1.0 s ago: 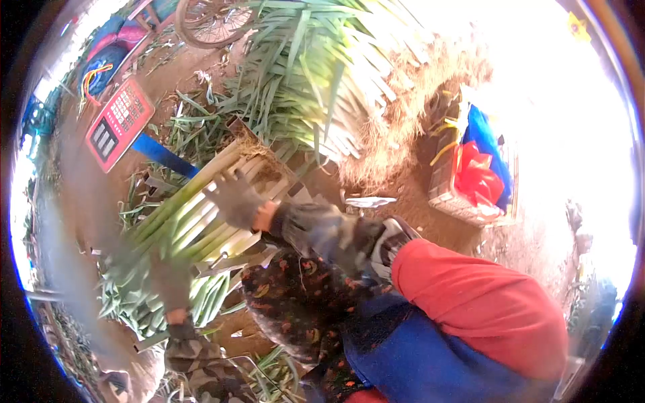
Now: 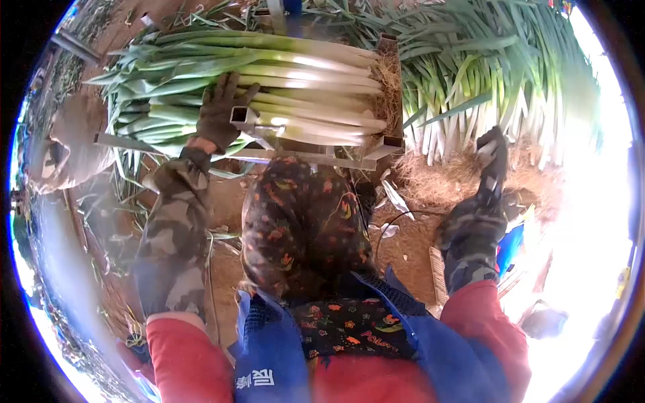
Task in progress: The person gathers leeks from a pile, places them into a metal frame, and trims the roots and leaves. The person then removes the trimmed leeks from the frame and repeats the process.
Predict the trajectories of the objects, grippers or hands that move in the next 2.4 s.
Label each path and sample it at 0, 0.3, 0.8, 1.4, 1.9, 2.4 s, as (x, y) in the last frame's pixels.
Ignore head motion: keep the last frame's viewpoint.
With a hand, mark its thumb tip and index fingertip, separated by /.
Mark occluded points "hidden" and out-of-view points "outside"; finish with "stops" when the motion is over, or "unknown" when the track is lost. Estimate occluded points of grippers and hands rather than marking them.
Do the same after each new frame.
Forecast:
long leek with white stalk and green leaves: (501, 101) (493, 130) (524, 100) (311, 37) (244, 126) (232, 126)
left hand: (246, 115)/(257, 86) (231, 136)/(223, 106) (205, 246)/(199, 234) (213, 253)/(209, 240) (200, 196)/(197, 179) (178, 139)/(170, 107)
right hand: (492, 130)/(489, 136) (463, 172)/(455, 170) (528, 131)/(520, 142) (281, 103)/(288, 59) (309, 126)/(311, 107) (313, 131)/(309, 112)

